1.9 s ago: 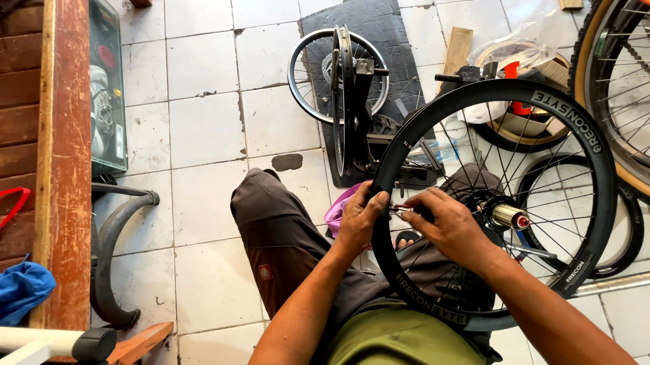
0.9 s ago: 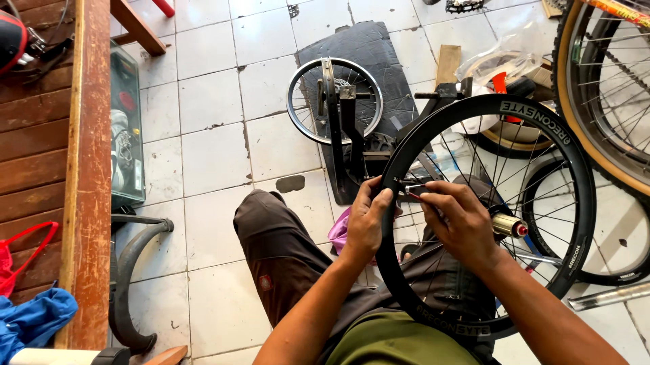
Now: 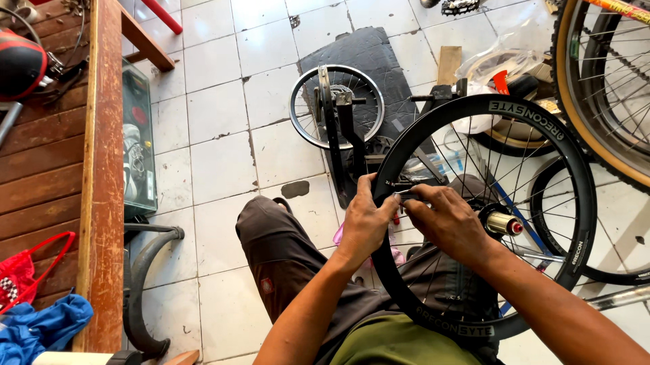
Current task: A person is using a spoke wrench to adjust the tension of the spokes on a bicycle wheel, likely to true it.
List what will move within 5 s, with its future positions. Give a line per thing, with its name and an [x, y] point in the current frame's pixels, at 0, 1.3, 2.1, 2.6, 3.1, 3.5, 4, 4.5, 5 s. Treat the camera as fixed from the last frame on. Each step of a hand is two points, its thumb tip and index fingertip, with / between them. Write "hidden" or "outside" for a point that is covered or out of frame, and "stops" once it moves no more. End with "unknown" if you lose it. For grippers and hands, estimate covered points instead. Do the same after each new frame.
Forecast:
small metal spoke wrench: [405, 195] [405, 209] [402, 210] [401, 210] [407, 209] [400, 211] [402, 207] stops
left hand: [397, 198]/[384, 179] [399, 200]/[391, 189] [398, 205]/[388, 199] [396, 202]/[386, 201] [403, 207]/[392, 196] [379, 193]/[383, 200] [384, 194]/[386, 199] [402, 208]/[391, 196] [404, 206]/[394, 195]
right hand: [411, 205]/[407, 204] [409, 219]/[410, 200] [401, 216]/[406, 211] [405, 213]/[404, 204] [410, 218]/[407, 203] [406, 215]/[407, 209] [405, 219]/[407, 201] [410, 207]/[407, 205] [408, 216]/[407, 201]

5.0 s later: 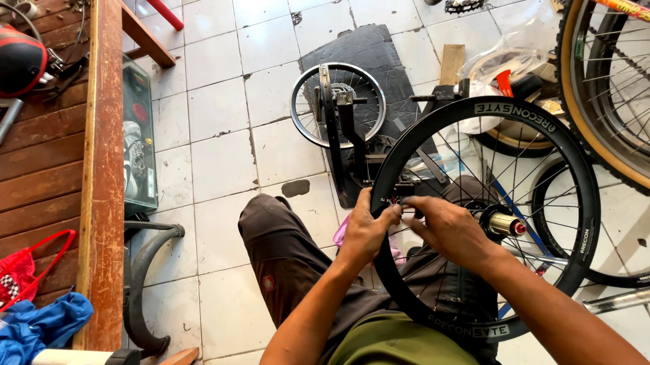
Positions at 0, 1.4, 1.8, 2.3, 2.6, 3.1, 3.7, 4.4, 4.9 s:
small metal spoke wrench: [404, 209] [401, 217] [403, 214] [401, 215] [403, 215] [403, 212] [400, 213] [422, 214] [405, 209]
left hand: [403, 208]/[394, 197] [382, 198]/[392, 201] [381, 197]/[385, 200] [380, 197]/[386, 202] [382, 196]/[389, 204] [378, 197]/[384, 204] [374, 198]/[379, 202] [373, 211]/[384, 212] [368, 216]/[372, 209]
right hand: [407, 219]/[406, 203] [404, 218]/[409, 216] [412, 211]/[404, 204] [406, 213]/[405, 208] [404, 223]/[403, 204] [408, 214]/[402, 203] [404, 217]/[401, 202] [417, 226]/[422, 201] [398, 216]/[402, 198]

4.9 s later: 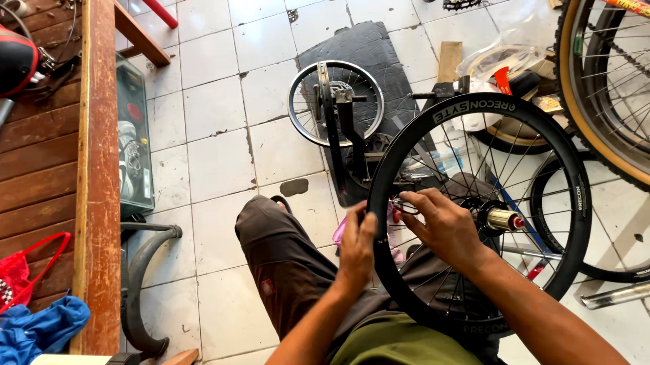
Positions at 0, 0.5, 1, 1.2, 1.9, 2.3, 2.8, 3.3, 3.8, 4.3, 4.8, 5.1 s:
black deep-rim bicycle wheel: [479, 216] [488, 223] [501, 225] [514, 225] [509, 226] [495, 223] [496, 224] [495, 223] [493, 224] [492, 216] stops
small metal spoke wrench: [406, 207] [399, 207] [408, 204] [421, 203] [418, 207] [409, 213] [407, 219] stops
left hand: [369, 213]/[373, 206] [395, 200]/[375, 167] [402, 201]/[386, 170] [415, 198]/[400, 169] [416, 200]/[412, 189] [405, 209]/[397, 198] [405, 212]/[396, 203] [402, 209]/[395, 203] [382, 201]/[387, 208] [382, 200]/[387, 207] [397, 214]/[385, 203] [386, 208]/[385, 205]
right hand: [399, 213]/[403, 195] [399, 214]/[402, 196] [406, 217]/[409, 194] [418, 212]/[421, 193] [417, 214]/[421, 205] [412, 212]/[410, 225] [410, 219]/[413, 224] [404, 227]/[410, 211] [410, 233]/[405, 215] [412, 223]/[409, 211] [405, 230]/[405, 214] [404, 229]/[404, 212]

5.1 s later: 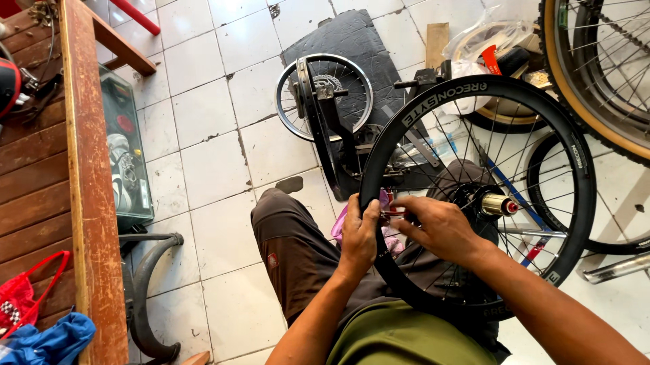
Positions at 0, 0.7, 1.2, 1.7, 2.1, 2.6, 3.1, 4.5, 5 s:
right hand: [393, 222]/[392, 205] [403, 210]/[397, 198] [400, 221]/[394, 202] [403, 217]/[399, 200] [401, 224]/[399, 201] [402, 211]/[396, 204] [405, 210]/[403, 200] [395, 230]/[392, 200] [392, 231]/[388, 208]

